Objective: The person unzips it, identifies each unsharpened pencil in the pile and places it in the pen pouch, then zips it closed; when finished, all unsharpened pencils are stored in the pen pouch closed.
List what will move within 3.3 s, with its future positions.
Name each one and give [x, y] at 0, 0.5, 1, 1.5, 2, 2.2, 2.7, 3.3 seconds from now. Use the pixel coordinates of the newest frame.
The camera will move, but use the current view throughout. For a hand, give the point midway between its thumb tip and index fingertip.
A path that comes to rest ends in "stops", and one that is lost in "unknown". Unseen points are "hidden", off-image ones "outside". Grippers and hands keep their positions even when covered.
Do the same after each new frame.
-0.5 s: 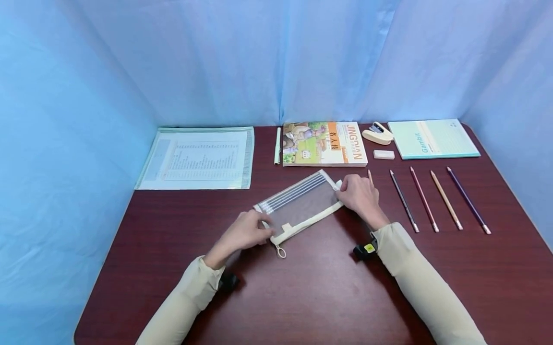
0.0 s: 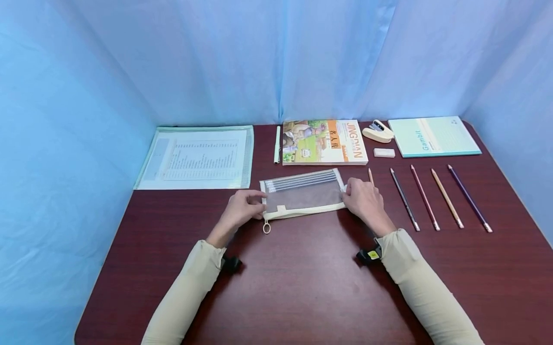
right hand: [351, 193] [345, 190] [271, 223] [278, 215] [293, 211] [303, 210] [323, 207] unknown

